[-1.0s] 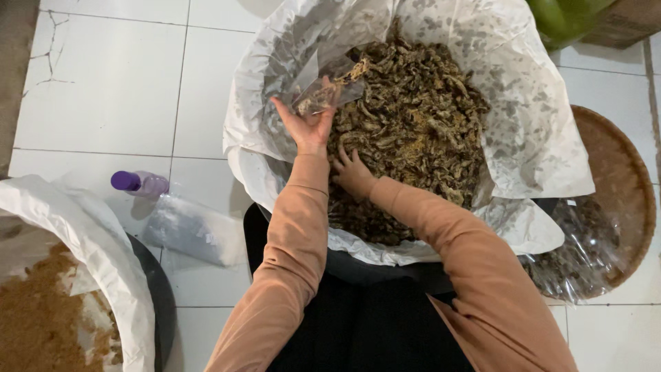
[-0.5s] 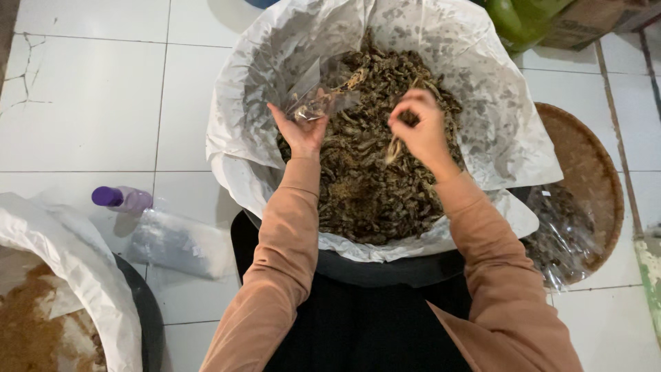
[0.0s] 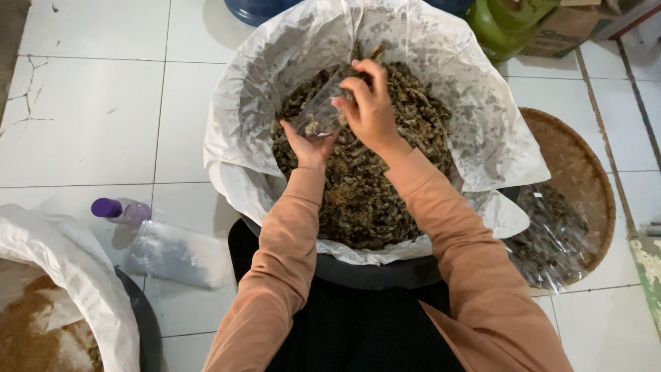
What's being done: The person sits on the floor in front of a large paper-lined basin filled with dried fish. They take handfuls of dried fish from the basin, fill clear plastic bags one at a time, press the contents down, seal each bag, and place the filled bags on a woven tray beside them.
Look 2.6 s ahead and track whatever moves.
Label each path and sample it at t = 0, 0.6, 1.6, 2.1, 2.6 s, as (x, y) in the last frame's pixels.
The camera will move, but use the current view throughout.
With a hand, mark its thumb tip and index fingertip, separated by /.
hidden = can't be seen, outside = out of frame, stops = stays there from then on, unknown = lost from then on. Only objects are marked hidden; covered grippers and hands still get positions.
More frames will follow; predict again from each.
clear plastic bag with dried fish: (324, 106) (323, 113) (303, 123) (314, 117) (318, 122)
handful of dried fish: (357, 83) (385, 87) hidden hidden hidden
handful of dried fish: hidden hidden hidden (399, 116) (339, 123)
left hand: (279, 121)/(309, 107) (272, 125)/(300, 107) (245, 118)/(266, 101) (269, 127)/(289, 114) (272, 124)/(294, 108)
right hand: (334, 95)/(344, 80) (370, 92)/(372, 80) (313, 231)/(305, 225) (387, 121)/(384, 114) (346, 131)/(336, 118)

